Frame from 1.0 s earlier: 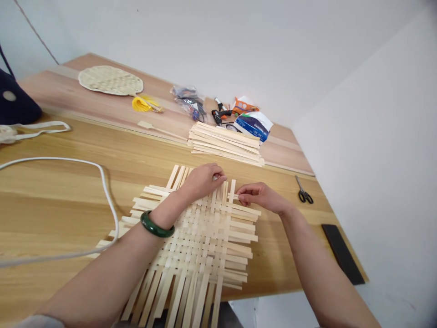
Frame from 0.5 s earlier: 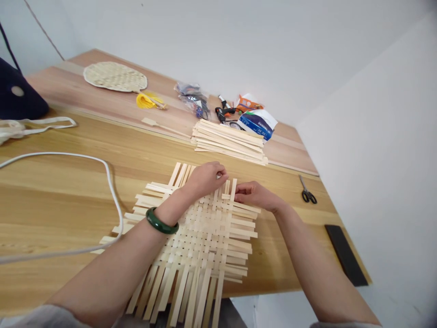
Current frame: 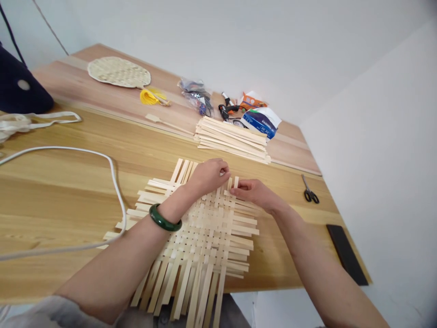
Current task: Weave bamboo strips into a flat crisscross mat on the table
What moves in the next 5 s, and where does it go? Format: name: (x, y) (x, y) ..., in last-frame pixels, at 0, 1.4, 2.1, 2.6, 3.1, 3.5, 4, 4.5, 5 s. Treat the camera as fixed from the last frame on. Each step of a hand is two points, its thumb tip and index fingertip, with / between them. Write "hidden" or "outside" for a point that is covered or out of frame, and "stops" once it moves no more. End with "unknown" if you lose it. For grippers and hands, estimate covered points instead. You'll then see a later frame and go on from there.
thin bamboo strip: (255, 202) (251, 212) (250, 212) (254, 213) (263, 214) (277, 221) (259, 203) (262, 201) (251, 196)
left hand: (227, 173)/(226, 177) (219, 189)/(221, 183) (221, 185)/(224, 179) (223, 183)/(222, 186) (222, 186)/(222, 189) (215, 190)/(222, 186) (210, 190)/(224, 183) (209, 188)/(223, 175) (212, 190)/(224, 179)
right hand: (228, 192)/(239, 198) (226, 196)/(226, 195) (226, 196)/(226, 196) (229, 198)/(238, 205) (240, 200)/(243, 207) (241, 197)/(244, 206) (236, 198)/(237, 203) (239, 196)/(243, 203) (239, 194)/(239, 199)

